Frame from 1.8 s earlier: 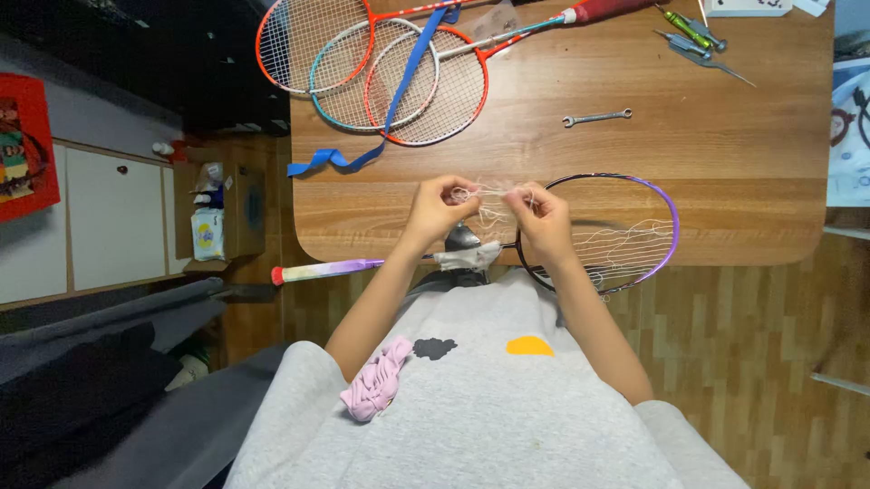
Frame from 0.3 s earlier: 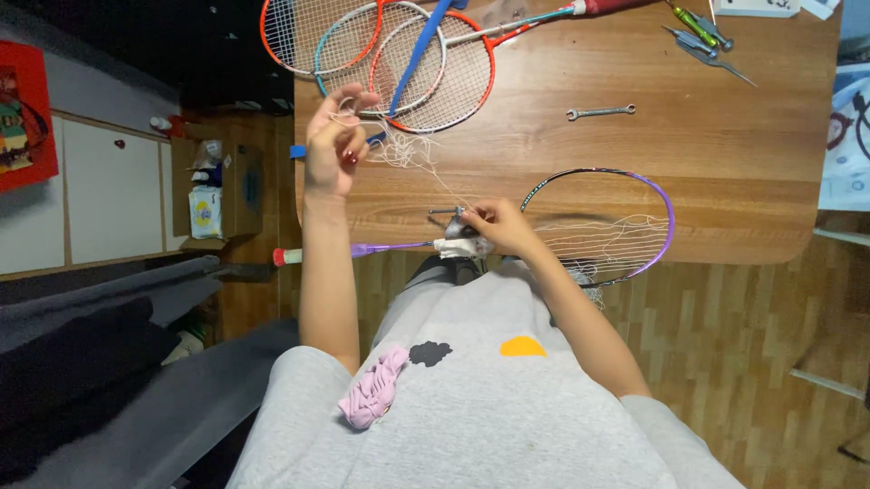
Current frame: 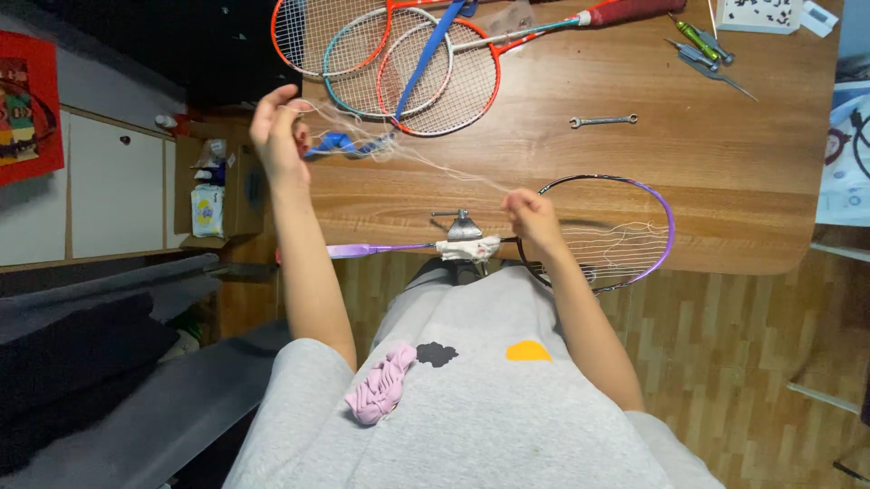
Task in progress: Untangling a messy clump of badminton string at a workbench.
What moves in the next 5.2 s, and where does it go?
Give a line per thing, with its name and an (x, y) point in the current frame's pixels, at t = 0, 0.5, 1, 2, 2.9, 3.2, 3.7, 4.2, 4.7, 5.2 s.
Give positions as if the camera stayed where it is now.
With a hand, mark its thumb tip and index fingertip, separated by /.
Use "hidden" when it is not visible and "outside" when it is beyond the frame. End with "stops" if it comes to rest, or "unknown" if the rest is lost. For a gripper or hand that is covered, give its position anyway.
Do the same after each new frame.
tangled white badminton string: (370, 147) (333, 165) (494, 195) (303, 78) (494, 190) (503, 188) (495, 187) (478, 198) (482, 198) (506, 208)
left hand: (296, 104)/(291, 88) (136, 131)/(165, 120) (488, 201)/(493, 216) (342, 84)/(359, 86) (497, 217)/(499, 215) (494, 210)/(495, 204) (491, 212)/(490, 208) (473, 214)/(468, 208) (454, 201)/(458, 207) (457, 215)/(477, 200)
right hand: (512, 198)/(506, 207) (553, 191)/(544, 202) (480, 212)/(473, 214) (509, 208)/(500, 220) (507, 207)/(505, 208) (507, 211)/(501, 200) (501, 215)/(498, 211) (495, 227)/(481, 213) (519, 213)/(506, 215) (557, 191)/(545, 203)

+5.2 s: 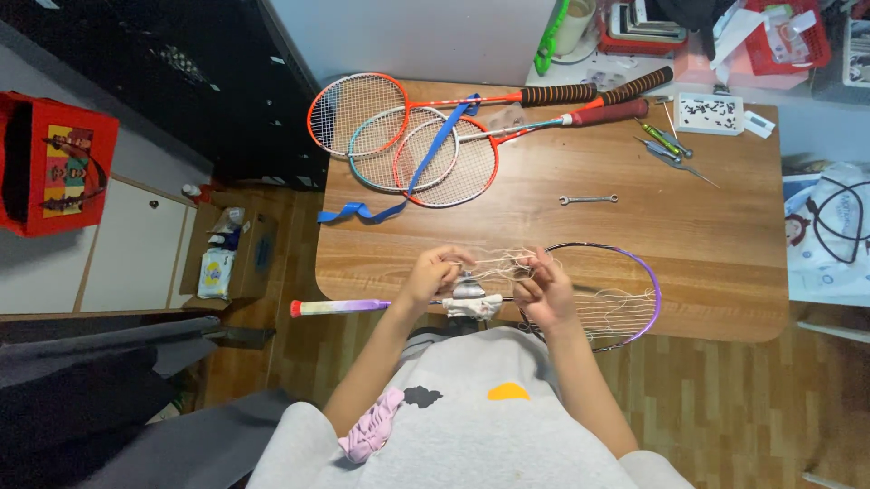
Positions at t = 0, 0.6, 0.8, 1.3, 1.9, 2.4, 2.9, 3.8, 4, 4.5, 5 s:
tangled white badminton string: (499, 265) (443, 251) (443, 243) (454, 253) (413, 260) (420, 253) (363, 220) (426, 228) (398, 209) (241, 219) (198, 219)
left hand: (454, 271)/(472, 257) (394, 216)/(407, 219) (383, 226)/(388, 237) (389, 248)/(392, 256) (355, 241)/(353, 244) (356, 231)/(359, 238) (357, 230)/(355, 233) (442, 239)/(437, 232) (408, 228)/(399, 221) (252, 217)/(256, 218) (137, 213)/(115, 198)
right hand: (543, 250)/(533, 260) (558, 283)/(528, 300) (529, 241)/(520, 256) (521, 246)/(517, 247) (480, 273)/(475, 268) (499, 260)/(493, 253) (515, 249)/(506, 247) (484, 265)/(481, 261) (493, 261)/(488, 260) (548, 250)/(542, 251) (534, 250)/(526, 252)

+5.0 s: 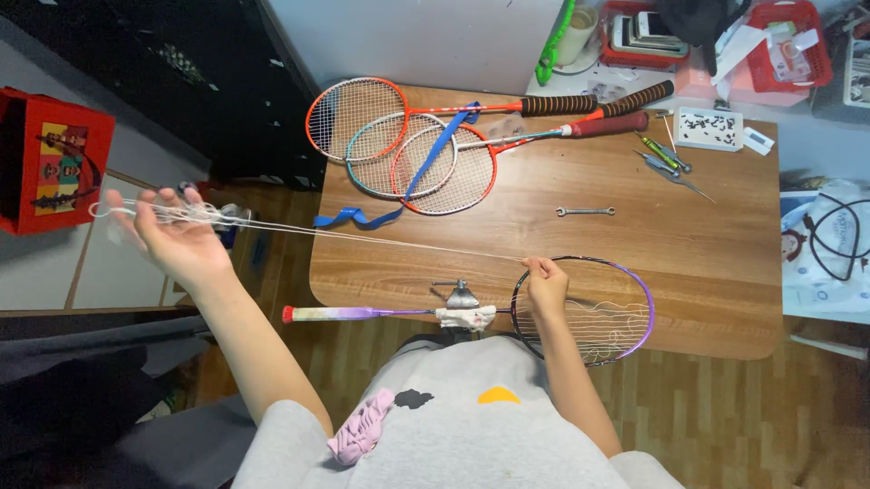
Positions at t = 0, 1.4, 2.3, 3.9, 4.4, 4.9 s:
tangled white badminton string: (197, 215) (495, 252) (474, 232) (310, 223) (363, 230) (412, 237)
left hand: (135, 207)/(114, 191) (467, 242)/(463, 226) (455, 241)/(473, 234) (298, 222)/(270, 220) (543, 353)/(553, 344) (544, 366)/(555, 365)
right hand: (531, 258)/(523, 260) (537, 264)/(530, 270) (510, 263)/(499, 250) (733, 251)/(718, 250) unknown

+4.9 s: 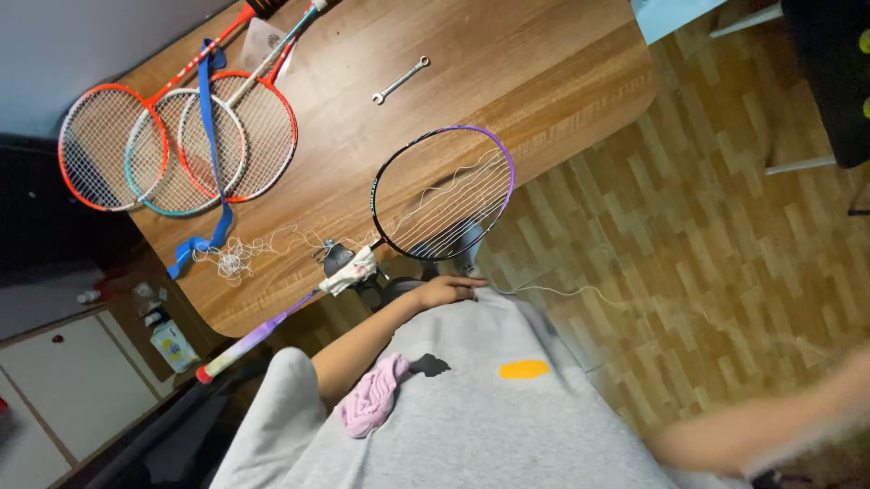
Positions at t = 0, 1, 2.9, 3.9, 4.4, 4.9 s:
tangled white badminton string: (237, 257) (288, 240) hidden (335, 250) (334, 230) (279, 195)
left hand: (470, 296)/(482, 289) outside (190, 452)/(185, 452) (336, 249)/(341, 227) (340, 253)/(337, 218) (281, 193)/(275, 181)
right hand: (815, 263)/(811, 249) (703, 153)/(693, 166) unknown

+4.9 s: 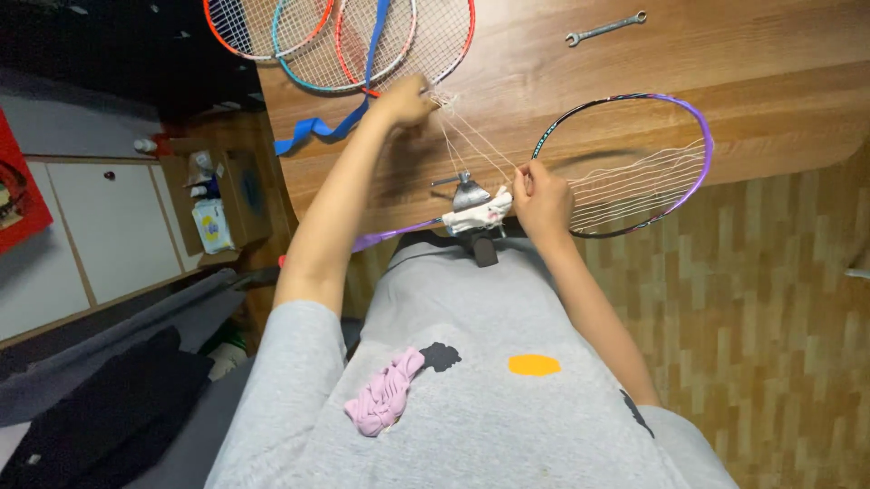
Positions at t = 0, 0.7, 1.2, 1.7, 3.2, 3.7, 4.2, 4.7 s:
tangled white badminton string: (443, 103) (423, 156) (422, 158) (422, 162) (465, 113) (468, 83) (458, 137) (479, 177)
left hand: (434, 101)/(429, 85) (423, 163)/(429, 167) (420, 164)/(425, 159) (412, 171)/(415, 164) (453, 111)/(466, 96) (463, 83)/(468, 68) (440, 126)/(447, 111) (463, 153)/(462, 148)
right hand: (516, 170)/(522, 172) (511, 165)/(519, 168) (509, 165)/(517, 168) (510, 164)/(518, 168) (512, 167)/(520, 170) (515, 167)/(523, 170) (524, 159)/(519, 158) (491, 189)/(483, 186)

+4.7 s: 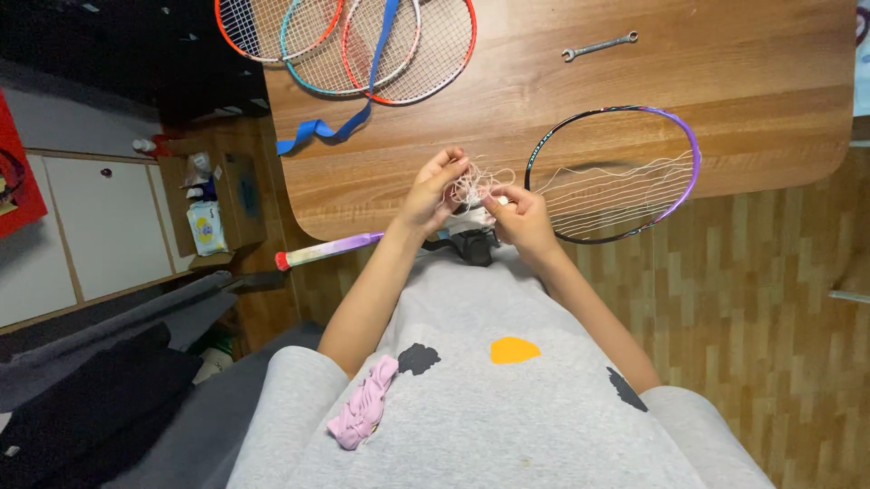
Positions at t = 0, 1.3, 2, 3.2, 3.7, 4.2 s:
tangled white badminton string: (476, 186) (478, 180) (491, 170) (490, 156) (474, 168) (516, 160)
left hand: (461, 161)/(461, 157) (436, 170)/(435, 171) (403, 166)/(407, 181) (486, 164)/(486, 153) (482, 174)/(473, 135) (380, 132)/(376, 140)
right hand: (486, 197)/(480, 195) (526, 190)/(528, 192) (588, 167)/(586, 179) (512, 173)/(509, 154) (500, 172)/(500, 171) (561, 158)/(566, 178)

